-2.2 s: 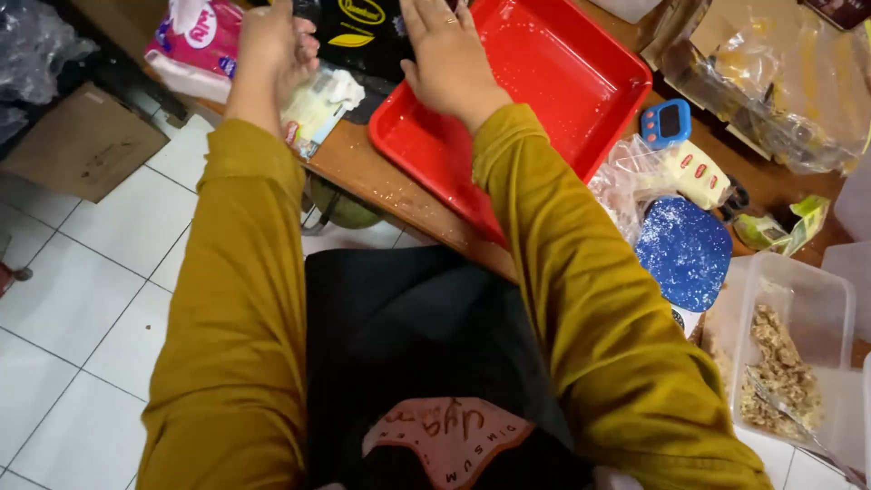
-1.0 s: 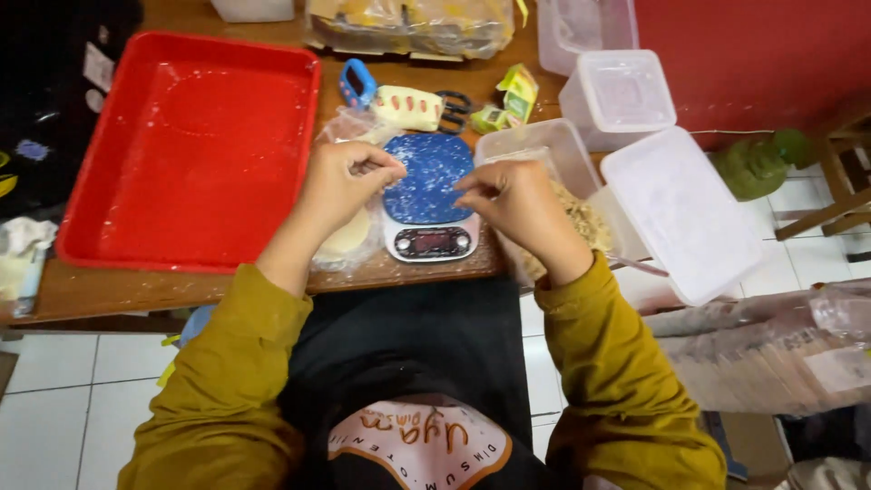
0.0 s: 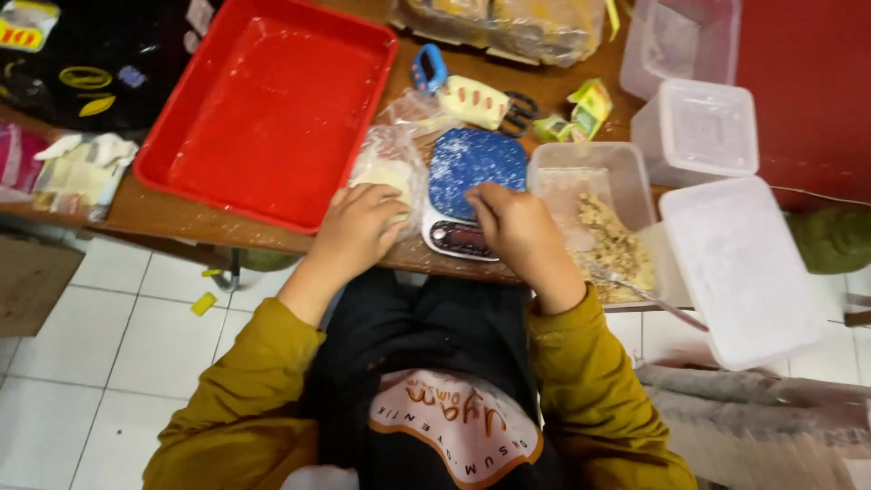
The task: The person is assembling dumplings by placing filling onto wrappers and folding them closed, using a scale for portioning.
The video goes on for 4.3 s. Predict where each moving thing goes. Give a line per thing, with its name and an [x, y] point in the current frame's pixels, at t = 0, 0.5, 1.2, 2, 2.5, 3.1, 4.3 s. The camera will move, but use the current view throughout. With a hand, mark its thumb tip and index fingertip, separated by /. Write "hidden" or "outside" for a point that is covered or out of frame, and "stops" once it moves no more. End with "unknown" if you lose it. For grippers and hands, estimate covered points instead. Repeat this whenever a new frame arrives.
thin stack of dumpling wrappers: [385, 184] [385, 184] [356, 205] [398, 183] [387, 189] [406, 190] [368, 186]
left hand: [398, 229]/[406, 215] [312, 221]/[310, 182] [352, 211]/[342, 175] [364, 203]/[396, 180] [381, 211]/[379, 180] [383, 211]/[381, 207] [335, 186]/[341, 177]
right hand: [472, 205]/[470, 200] [389, 218]/[381, 210] [378, 201]/[382, 188] [385, 205]/[399, 203] [387, 206]/[392, 204] [398, 216]/[397, 208] [482, 178]/[466, 167]

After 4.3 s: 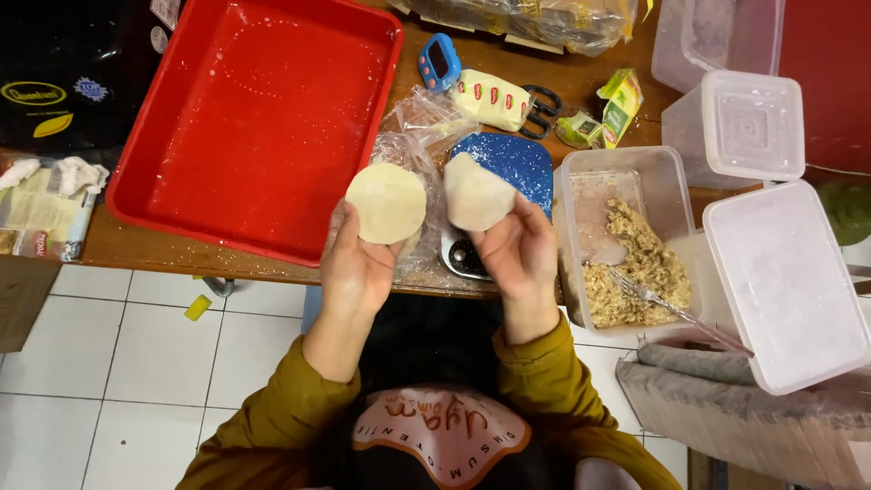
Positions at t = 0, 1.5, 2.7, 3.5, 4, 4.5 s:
metal fork: [678, 312] [678, 312] [671, 301] [693, 250] [656, 238] [653, 229]
round dumpling wrapper: [476, 193] [408, 215] [462, 218] [558, 222] stops
thin stack of dumpling wrappers: [385, 203] [371, 192] [378, 199] stops
left hand: [348, 206]/[353, 192] [382, 188]/[402, 173] [446, 199]/[466, 175] [547, 193]/[573, 183] stops
right hand: [517, 195]/[499, 184] [499, 307]/[517, 263] [675, 307]/[687, 307] [723, 280]/[716, 284] [676, 265]/[672, 258] [670, 251]/[668, 236]

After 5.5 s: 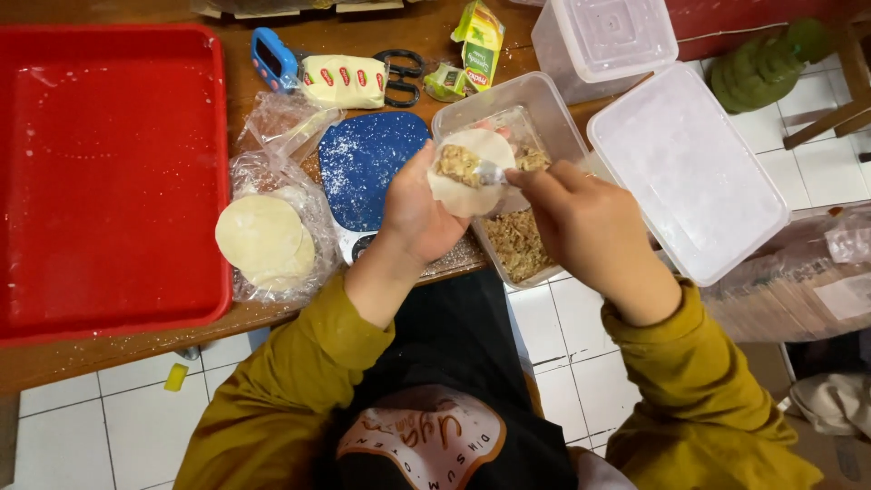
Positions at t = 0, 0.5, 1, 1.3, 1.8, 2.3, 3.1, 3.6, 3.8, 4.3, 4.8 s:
metal fork: [514, 176] [554, 173] [525, 198] [517, 205] [527, 162] [486, 182] [451, 217] [489, 210] [475, 218] [527, 207] [514, 194]
round dumpling wrapper: [471, 173] [440, 170] [422, 192] [418, 197] [419, 198] [421, 198] [403, 203] [399, 190] [428, 196] [410, 193] [429, 193]
left hand: [432, 132]/[489, 128] [402, 139]/[448, 129] [381, 170]/[417, 150] [380, 180]/[415, 160] [386, 183]/[419, 162] [391, 182]/[422, 161] [363, 183]/[405, 157] [354, 179]/[388, 143] [388, 183]/[424, 157] [368, 182]/[401, 157] [395, 178]/[428, 153]
right hand: [534, 189]/[520, 185] [579, 186]/[568, 190] [541, 205]/[526, 202] [530, 210]/[523, 203] [534, 189]/[532, 180] [495, 209]/[487, 195] [465, 230]/[452, 231] [503, 226]/[485, 214] [503, 237]/[483, 231] [548, 224]/[538, 227] [530, 211]/[517, 198]

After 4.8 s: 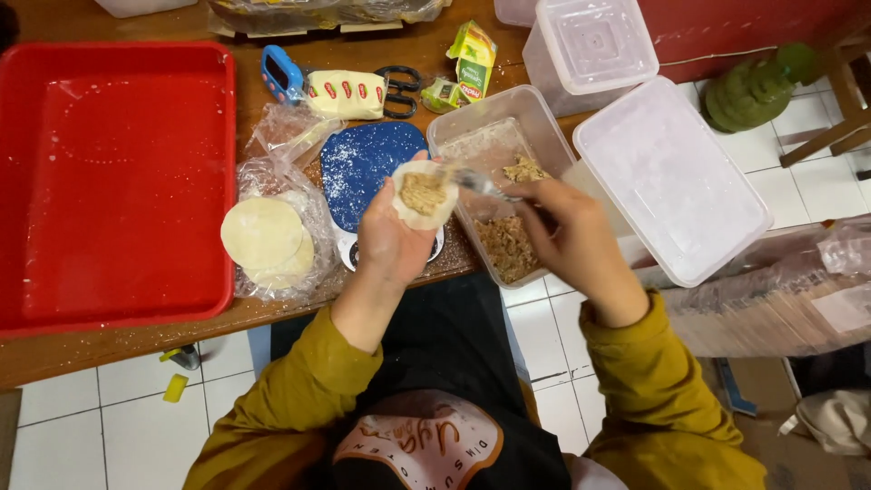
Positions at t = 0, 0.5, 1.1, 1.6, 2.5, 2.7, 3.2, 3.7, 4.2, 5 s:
metal fork: [501, 192] [490, 184] [478, 170] [557, 170] [530, 161] [491, 187] [462, 202] [534, 208] [602, 253] [602, 253]
round dumpling wrapper: [423, 195] [378, 157] [368, 163] [370, 163] [394, 160] [422, 166] [415, 172] [407, 177] [457, 159] [329, 265]
left hand: [390, 179]/[422, 157] [316, 128]/[344, 128] [332, 154]/[319, 146] [345, 161]/[340, 168] [356, 148]/[392, 134] [386, 155]/[420, 140] [379, 160]/[416, 141] [371, 162]/[403, 142] [440, 140]/[456, 110] [379, 291]/[367, 203]
right hand: [515, 208]/[503, 195] [509, 199]/[503, 190] [510, 186]/[501, 180] [607, 187]/[579, 178] [560, 176]/[552, 174] [521, 199]/[502, 187] [499, 221]/[481, 215] [572, 229]/[559, 222] [506, 159]/[472, 162] [359, 258]/[348, 250]

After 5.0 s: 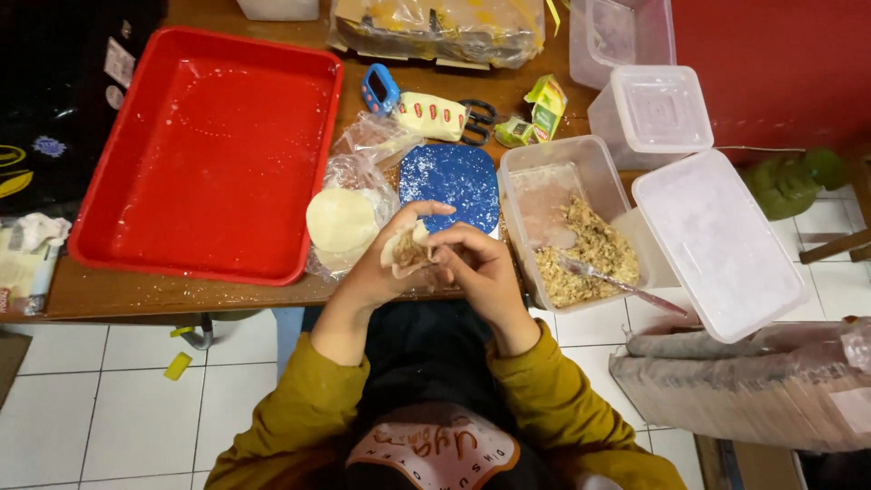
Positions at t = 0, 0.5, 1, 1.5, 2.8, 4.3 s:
metal fork: [621, 284] [621, 284] [621, 284] [621, 284] [611, 273] [557, 244]
round dumpling wrapper: [408, 252] [460, 223] [574, 231] [605, 217] [532, 217] [476, 235]
left hand: [445, 285]/[445, 207] [495, 277]/[498, 190] [612, 268]/[619, 207] [644, 261]/[654, 201] [574, 234]/[574, 219] [516, 254]/[493, 241]
right hand: [433, 252]/[425, 243] [486, 250]/[484, 239] [586, 248]/[583, 239] [612, 243]/[615, 213] [629, 277]/[631, 263] [581, 257]/[567, 242]

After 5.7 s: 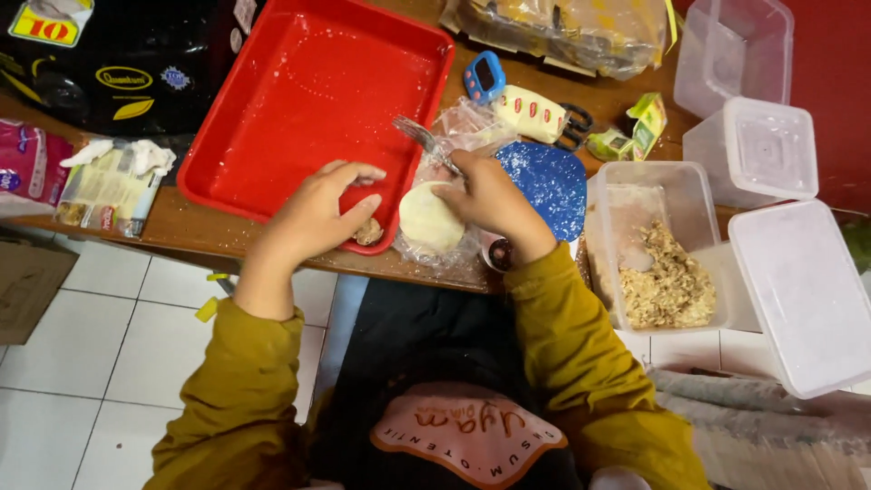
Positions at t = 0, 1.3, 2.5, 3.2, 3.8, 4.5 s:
metal fork: [444, 155] [527, 204] [510, 205] [682, 301] [674, 291] [688, 272]
thin stack of dumpling wrappers: [430, 212] [473, 206] [426, 198] stops
round dumpling wrapper: hidden hidden [483, 228] [603, 235] [599, 236] [597, 212]
left hand: [375, 207]/[379, 178] [474, 218]/[479, 186] [451, 185]/[482, 180] [597, 203]/[622, 197] [592, 200]/[617, 197] [583, 183]/[608, 167]
right hand: [438, 192]/[447, 175] [471, 213]/[473, 209] [509, 226]/[507, 200] [703, 311]/[692, 320] [682, 304]/[674, 297] [694, 292]/[690, 284]

